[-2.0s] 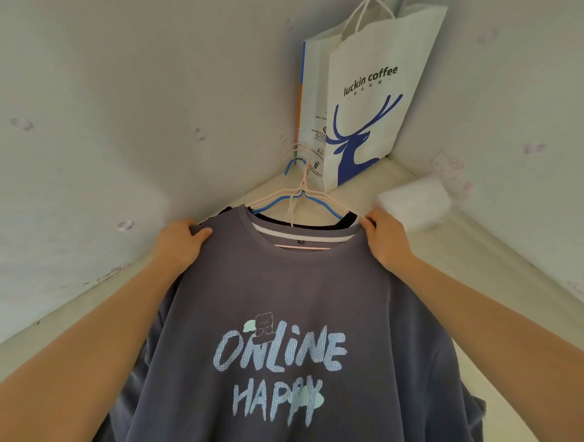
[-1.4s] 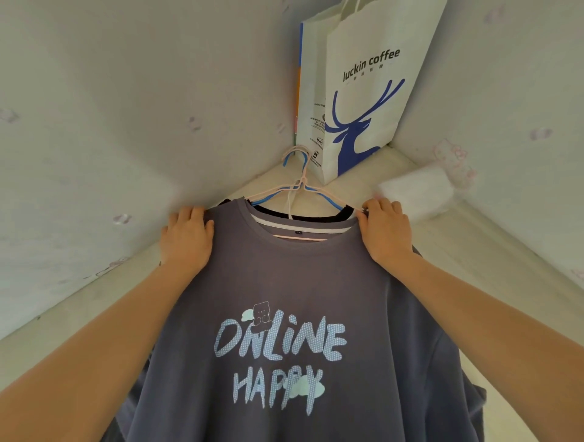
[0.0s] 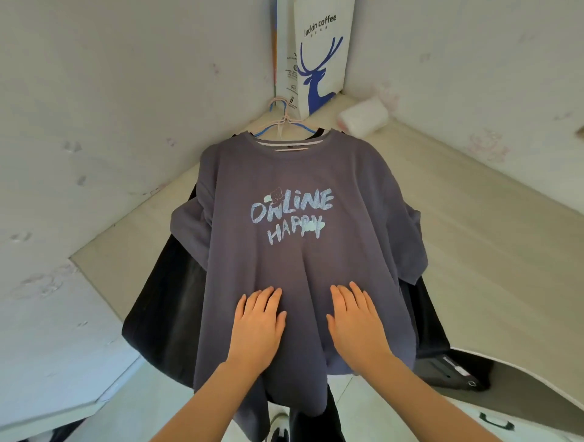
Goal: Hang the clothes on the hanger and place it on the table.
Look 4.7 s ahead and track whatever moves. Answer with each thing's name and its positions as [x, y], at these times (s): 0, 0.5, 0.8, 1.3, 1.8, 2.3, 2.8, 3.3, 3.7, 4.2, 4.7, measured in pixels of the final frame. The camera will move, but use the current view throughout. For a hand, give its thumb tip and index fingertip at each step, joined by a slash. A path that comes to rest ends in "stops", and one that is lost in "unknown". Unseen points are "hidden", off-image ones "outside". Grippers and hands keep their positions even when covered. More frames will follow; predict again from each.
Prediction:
left hand: [284, 307]/[279, 284] [301, 424]/[306, 385] outside outside outside unknown
right hand: [325, 313]/[333, 286] [351, 437]/[371, 398] outside outside unknown

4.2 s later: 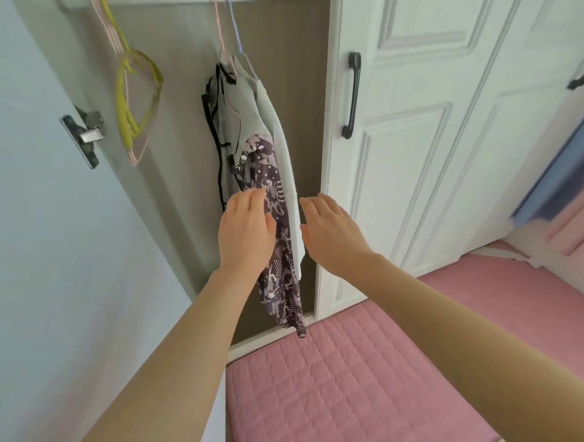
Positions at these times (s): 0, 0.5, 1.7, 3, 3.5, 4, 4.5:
camouflage jacket on pink hanger: [265, 196] [265, 196] [254, 195] [249, 276] [261, 422] outside outside
white shirt on blue hanger: [287, 182] [287, 182] [291, 188] [295, 267] [334, 406] outside outside
left hand: [267, 214]/[261, 191] [267, 150]/[263, 124] [237, 84]/[241, 73] [187, 136]/[200, 132] [157, 254]/[186, 232] unknown
right hand: [307, 226]/[306, 206] [276, 131]/[271, 102] [261, 91]/[252, 83] [266, 154]/[249, 141] [285, 283]/[259, 255] unknown

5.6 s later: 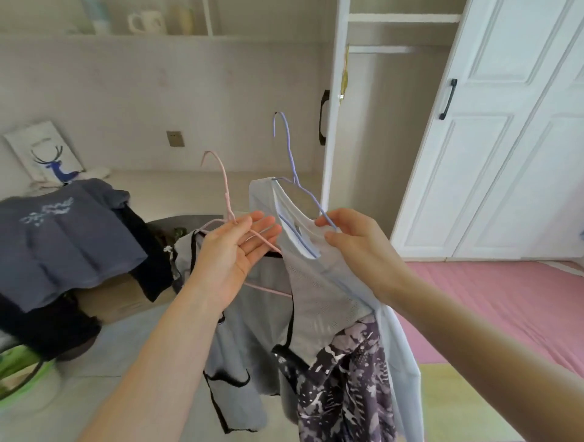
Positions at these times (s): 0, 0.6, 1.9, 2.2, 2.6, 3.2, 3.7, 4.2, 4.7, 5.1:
camouflage jacket on pink hanger: [292, 360] [200, 328] [168, 286] [158, 267] [146, 259] [94, 245] [54, 216] [50, 203] [75, 238] [84, 252]
white shirt on blue hanger: [392, 351] [280, 337] [76, 231] [62, 217] [79, 204] [31, 173] [128, 176] [112, 158] [124, 188] [136, 198]
left hand: [250, 219]/[264, 215] [139, 209]/[155, 205] [125, 184]/[127, 182] [93, 183]/[95, 178] [44, 188]/[35, 181] outside outside outside outside outside
right hand: [330, 234]/[316, 224] [179, 237]/[167, 235] [148, 200]/[154, 204] [145, 178]/[151, 183] [122, 167]/[127, 171] [52, 132]/[53, 128] [19, 106]/[24, 108] [19, 101]/[27, 106] [43, 147]/[50, 149] [60, 165]/[66, 167]

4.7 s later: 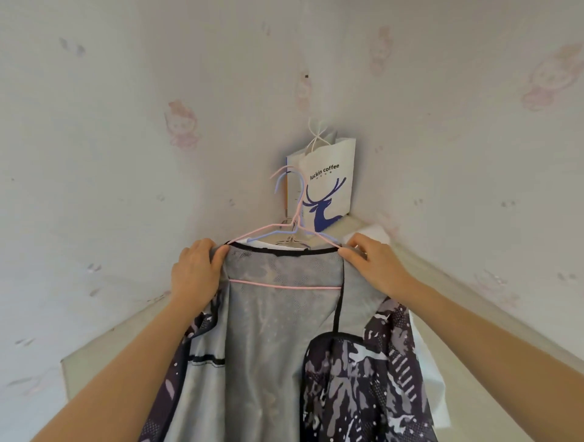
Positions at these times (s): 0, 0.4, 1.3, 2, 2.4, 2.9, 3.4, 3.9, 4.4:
camouflage jacket on pink hanger: [292, 369] [291, 367] [289, 345] [291, 349] [287, 357] [274, 379] stops
white shirt on blue hanger: [429, 378] [424, 373] [417, 353] [422, 365] [418, 355] [414, 342] stops
left hand: [222, 244]/[214, 261] [233, 250]/[226, 264] [244, 242]/[239, 239] [259, 248]/[257, 239] [265, 264]/[258, 250] [267, 288]/[260, 266] [260, 392]/[266, 361] outside outside
right hand: [340, 248]/[349, 257] [340, 262]/[346, 269] [329, 241]/[334, 245] [328, 240]/[336, 248] [328, 247]/[336, 248] [323, 276]/[330, 261] [307, 392]/[319, 363] outside outside

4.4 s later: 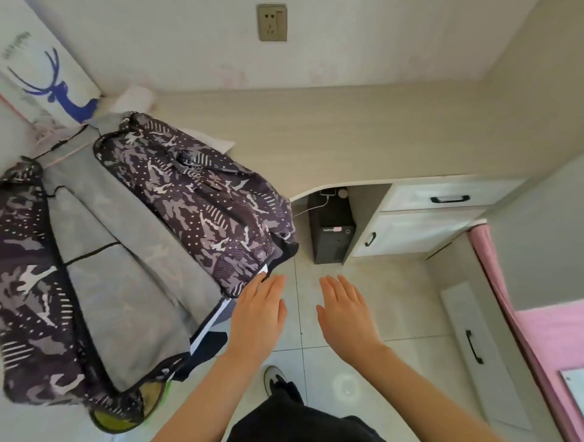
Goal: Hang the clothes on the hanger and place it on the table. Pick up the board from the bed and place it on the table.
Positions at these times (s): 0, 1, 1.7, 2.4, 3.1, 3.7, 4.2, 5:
long wooden board: [575, 387] [575, 387] [575, 387] [575, 387] [575, 387] outside [551, 397] [518, 401]
left hand: [281, 303]/[281, 279] outside outside outside outside outside [566, 385]/[559, 367] outside
right hand: [318, 307]/[324, 278] outside outside outside outside outside outside outside

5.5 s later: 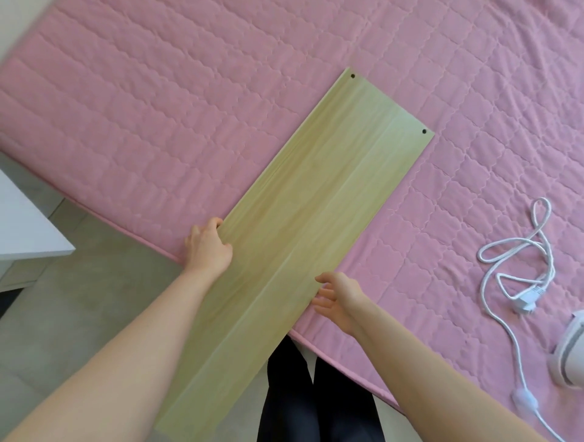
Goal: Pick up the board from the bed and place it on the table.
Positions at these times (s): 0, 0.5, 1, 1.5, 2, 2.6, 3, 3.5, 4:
long wooden board: [274, 260] [262, 267] [276, 281] [298, 302] [300, 348] outside outside hidden hidden
left hand: [223, 246]/[219, 224] [219, 243]/[214, 228] [236, 275]/[230, 257] [281, 329]/[272, 319] [292, 437]/[286, 419] unknown
right hand: [316, 281]/[317, 283] [305, 287]/[313, 288] [296, 245]/[268, 214] [313, 281]/[312, 281] [339, 356]/[331, 358] unknown

